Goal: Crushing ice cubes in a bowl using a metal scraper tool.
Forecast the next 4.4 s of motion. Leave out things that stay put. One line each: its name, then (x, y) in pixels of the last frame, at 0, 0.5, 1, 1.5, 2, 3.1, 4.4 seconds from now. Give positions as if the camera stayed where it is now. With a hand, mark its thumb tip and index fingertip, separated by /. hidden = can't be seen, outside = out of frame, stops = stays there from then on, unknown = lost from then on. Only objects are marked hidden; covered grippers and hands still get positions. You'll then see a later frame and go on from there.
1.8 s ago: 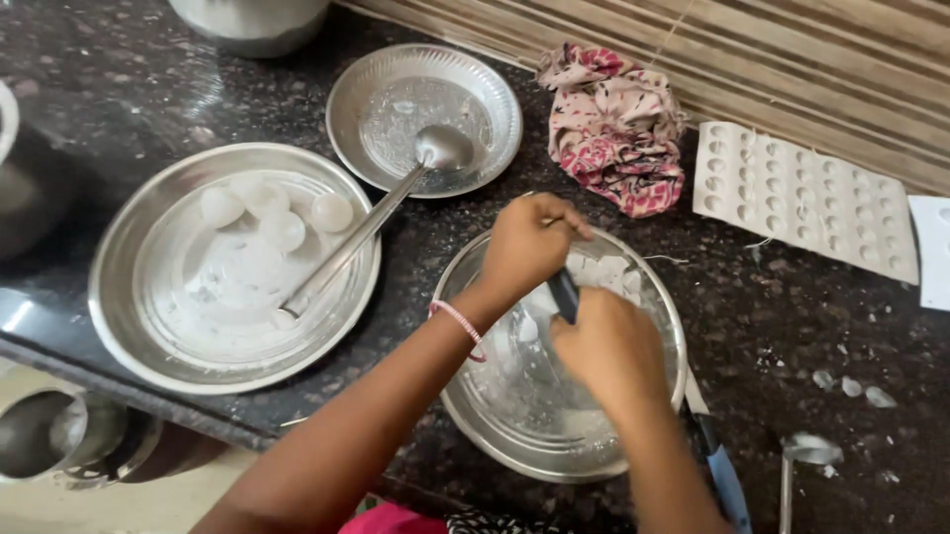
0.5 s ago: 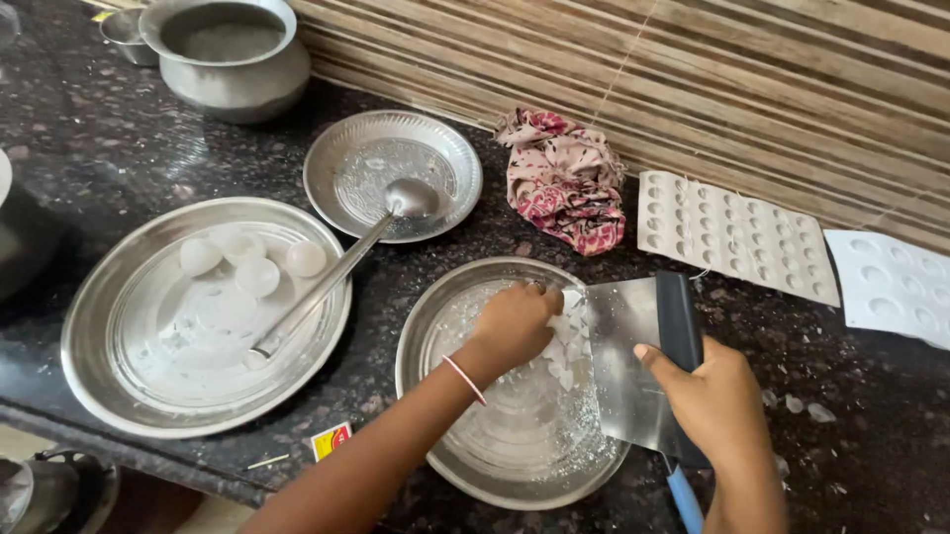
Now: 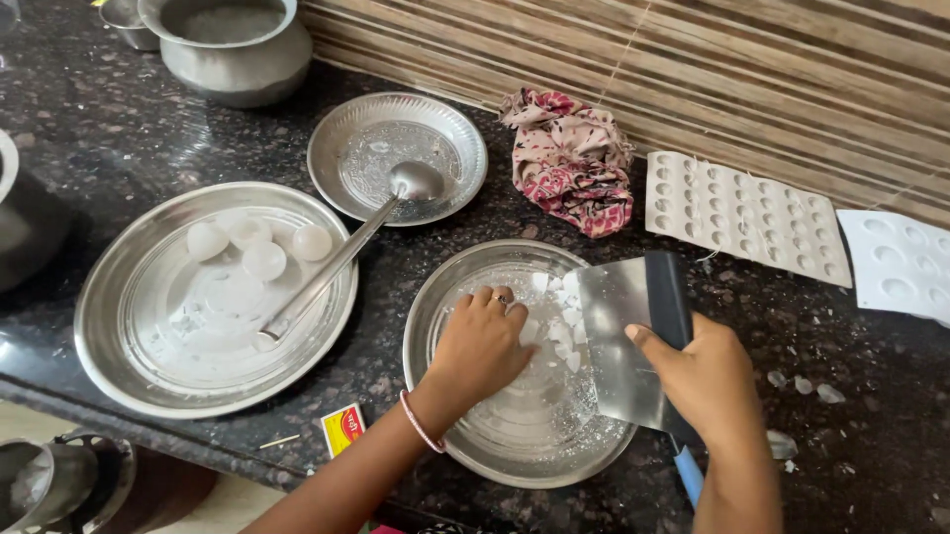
metal scraper with black handle: (635, 341) (560, 301) (575, 321) (571, 319) (565, 319) (562, 323) (549, 322)
left hand: (539, 354)/(514, 319) (522, 348)/(514, 313) (606, 253)/(612, 224) (591, 245)/(600, 267) (574, 247)/(579, 272) (577, 251)/(574, 274) (525, 202)/(534, 209)
right hand: (632, 331)/(650, 346) (560, 309)/(581, 305) (570, 318)/(592, 326) (567, 313)/(585, 310) (562, 322)/(580, 320) (556, 326)/(573, 329) (547, 332)/(570, 339)

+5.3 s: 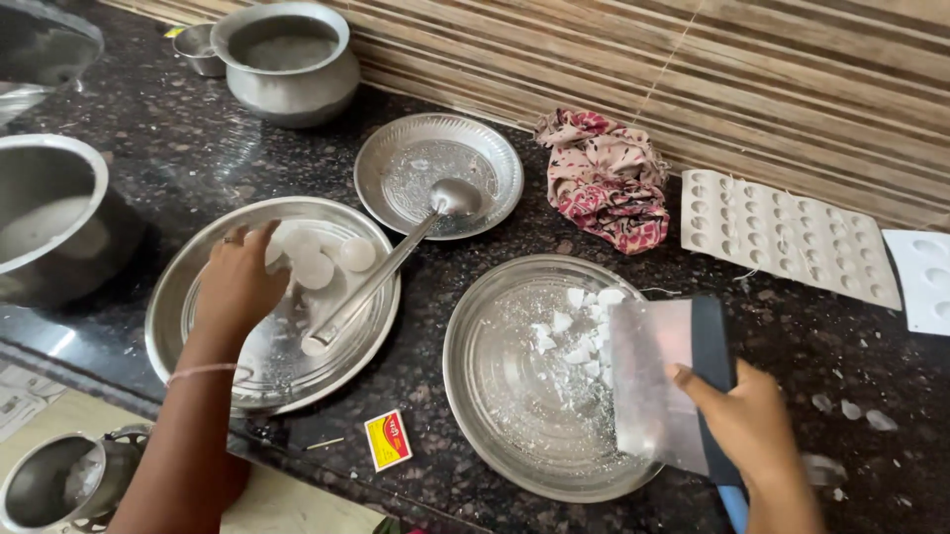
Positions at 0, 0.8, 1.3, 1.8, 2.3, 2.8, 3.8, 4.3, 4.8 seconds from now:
metal scraper with black handle: (671, 383) (671, 386) (623, 379) (579, 369) (586, 370) (601, 375) (572, 382) (578, 375) (590, 380)
white ice ball: (275, 249) (443, 339) (555, 399) stops
left hand: (279, 266)/(271, 217) (493, 343)/(486, 323) (533, 376)/(530, 360) (533, 331)/(530, 323) (660, 301)/(627, 260) (635, 314)/(611, 322) (608, 308)/(586, 319) (593, 320)/(575, 326) (544, 380)/(534, 347)
right hand: (677, 372)/(682, 374) (669, 374)/(683, 391) (626, 382)/(636, 387) (578, 379)/(602, 377) (574, 378)/(593, 374) (577, 369)/(606, 377) (573, 376)/(599, 374) (569, 382)/(590, 379) (593, 387)/(604, 380)

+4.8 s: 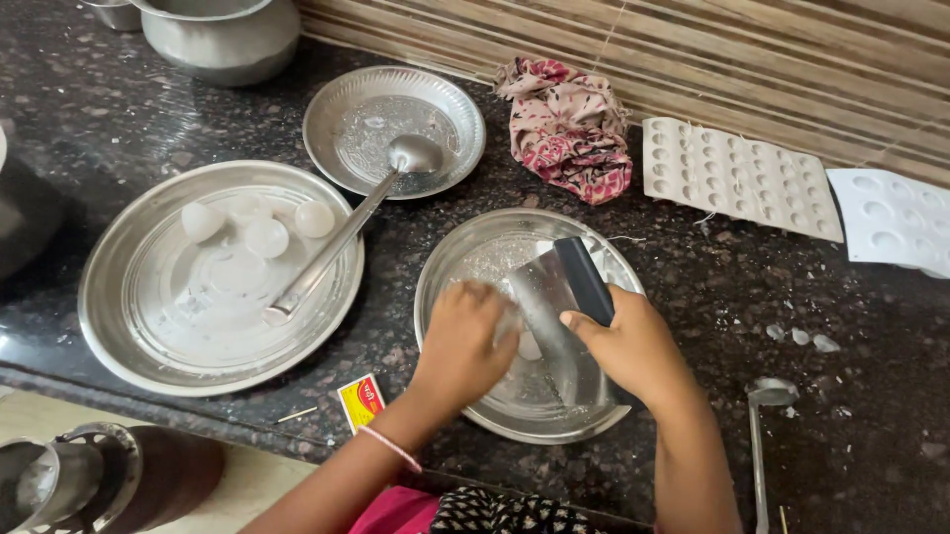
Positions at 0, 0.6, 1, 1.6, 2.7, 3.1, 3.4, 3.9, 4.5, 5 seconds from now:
metal scraper with black handle: (564, 314) (602, 315) (577, 326) (598, 319) (573, 317) (575, 324) (575, 319) (584, 317) (587, 308) (578, 301)
left hand: (519, 317)/(507, 285) (531, 363)/(514, 344) (533, 362)/(512, 340) (538, 354)/(522, 333) (525, 355)/(513, 347) (525, 363)/(512, 354) (526, 363)/(516, 353) (521, 362)/(520, 334) (514, 360)/(521, 324) (517, 358)/(522, 321)
right hand: (567, 319)/(577, 314) (607, 315)/(618, 317) (578, 332)/(592, 332) (597, 323)/(609, 319) (572, 325)/(588, 327) (576, 324)/(586, 322) (576, 321)/(590, 324) (589, 318)/(596, 312) (593, 309)/(595, 300) (584, 299)/(589, 296)

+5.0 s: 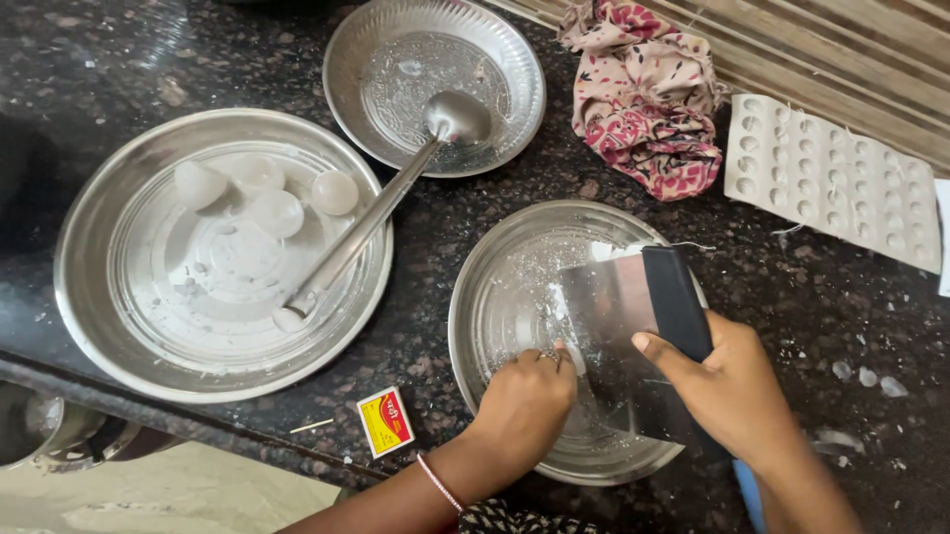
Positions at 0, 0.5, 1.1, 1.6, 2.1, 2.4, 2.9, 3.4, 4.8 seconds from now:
metal scraper with black handle: (631, 338) (641, 341) (638, 333) (631, 334) (620, 327) (611, 314) (599, 325) (582, 310) (617, 336)
left hand: (548, 390)/(558, 346) (550, 386)/(561, 338) (549, 385)/(560, 332) (563, 372)/(549, 366) (560, 372)/(553, 353) (562, 369)/(552, 351) (660, 231)/(633, 183) (644, 225)/(600, 211) (530, 408)/(522, 384)
right hand: (641, 340)/(643, 332) (651, 346)/(652, 336) (650, 347)/(652, 344) (640, 343)/(642, 333) (625, 327)/(631, 330) (617, 319)/(628, 328) (580, 313)/(600, 307) (569, 299)/(590, 292) (619, 339)/(629, 344)

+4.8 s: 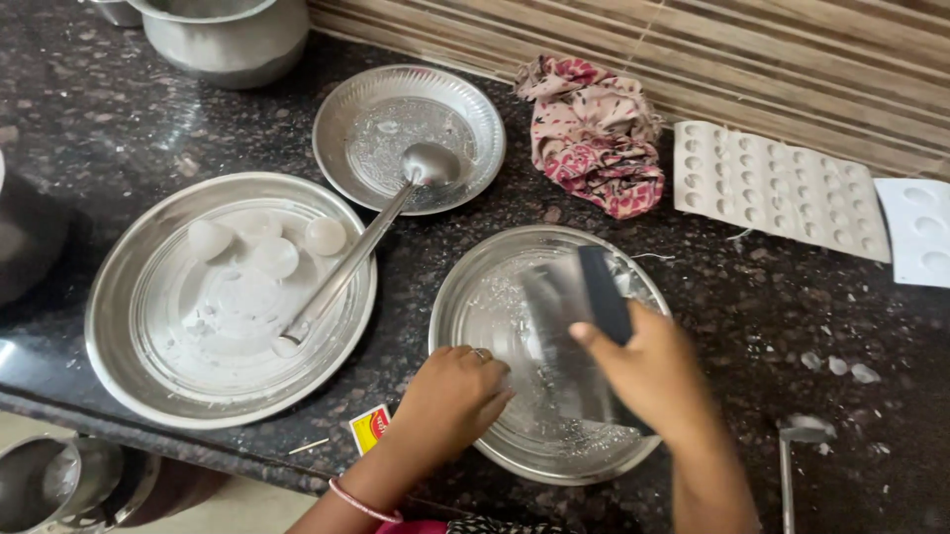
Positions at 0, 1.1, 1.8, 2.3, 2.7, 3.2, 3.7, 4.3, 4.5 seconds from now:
metal scraper with black handle: (579, 326) (554, 327) (549, 318) (551, 320) (550, 326) (569, 330) (608, 344) (561, 338) (544, 338)
left hand: (508, 400)/(500, 379) (517, 371)/(508, 337) (544, 233)/(528, 210) (579, 262)/(576, 253) (578, 257)/(572, 251) (551, 247)/(534, 227) (524, 367)/(515, 363) (520, 373)/(509, 354) (527, 385)/(511, 361)
right hand: (579, 328)/(593, 335) (553, 337)/(574, 333) (536, 338)/(558, 335) (538, 329)/(557, 309) (543, 321)/(559, 305) (564, 329)/(582, 316) (606, 351)/(619, 339) (559, 354)/(581, 346) (548, 355)/(568, 344)

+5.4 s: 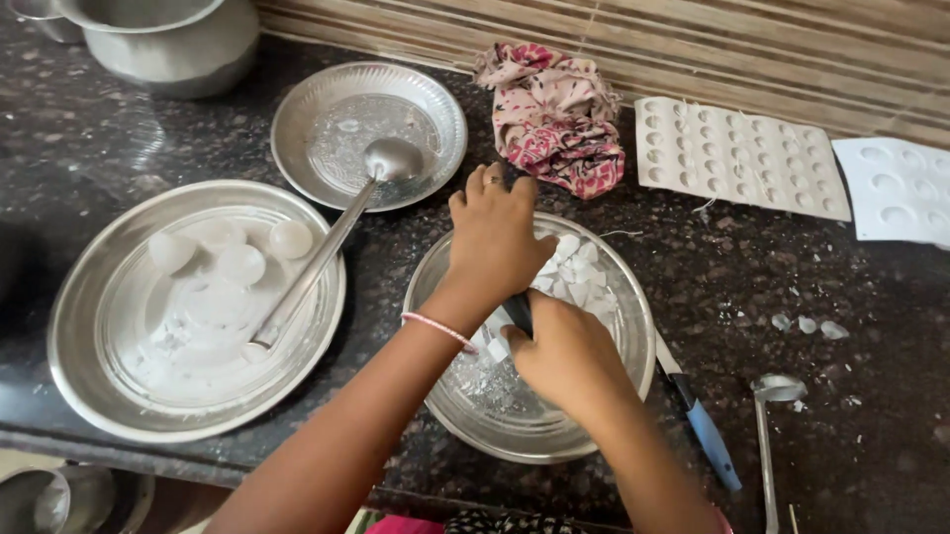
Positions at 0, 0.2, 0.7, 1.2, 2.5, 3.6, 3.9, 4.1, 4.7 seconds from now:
metal scraper with black handle: (517, 311) (513, 314) (579, 297) (558, 303) (541, 288) (549, 299) (540, 298) stops
left hand: (554, 240)/(525, 179) (542, 244)/(529, 179) (485, 290)/(500, 272) (511, 332)/(493, 310) (506, 318)/(500, 317) (496, 324)/(501, 311) (504, 326)/(496, 320) stops
right hand: (510, 335)/(520, 312) (512, 334)/(520, 316) (576, 302)/(596, 305) (553, 309)/(574, 313) (543, 291)/(560, 289) (546, 311)/(573, 317) (538, 311)/(561, 307) (537, 309)/(559, 307) (536, 300)/(556, 295)

